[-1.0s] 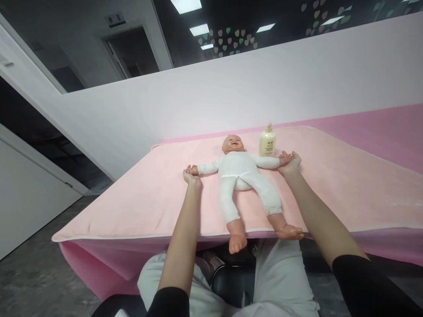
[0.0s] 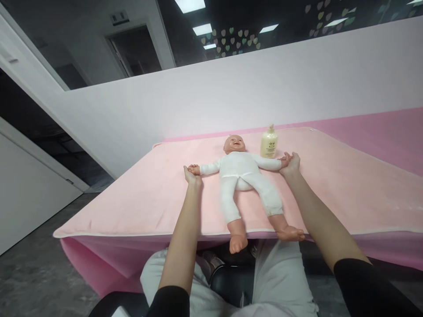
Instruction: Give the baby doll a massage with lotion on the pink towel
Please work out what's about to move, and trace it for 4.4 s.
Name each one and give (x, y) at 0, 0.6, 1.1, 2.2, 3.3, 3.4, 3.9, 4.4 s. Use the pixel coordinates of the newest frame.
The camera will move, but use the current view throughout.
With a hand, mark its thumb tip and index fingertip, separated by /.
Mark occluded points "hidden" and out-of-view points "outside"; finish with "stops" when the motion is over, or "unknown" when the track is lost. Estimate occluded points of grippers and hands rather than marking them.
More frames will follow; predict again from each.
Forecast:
left hand: (185, 166)/(190, 167) (190, 166)/(191, 164) (193, 163)/(193, 167) (187, 166)/(190, 165) (193, 165)/(195, 165) (193, 165)/(195, 165) (191, 165)/(195, 164) (195, 164)/(195, 161)

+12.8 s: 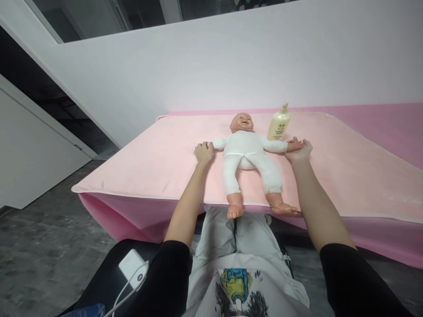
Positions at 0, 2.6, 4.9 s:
baby doll in white outfit: (244, 148) hidden (274, 179)

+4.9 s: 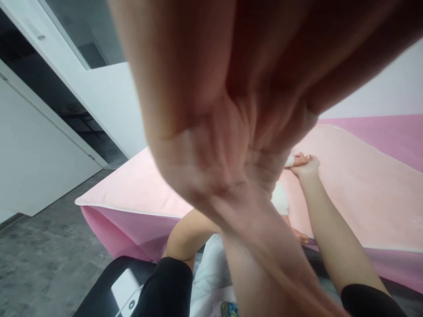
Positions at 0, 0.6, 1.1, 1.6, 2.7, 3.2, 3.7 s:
baby doll in white outfit: (280, 195) (260, 170) (248, 162) stops

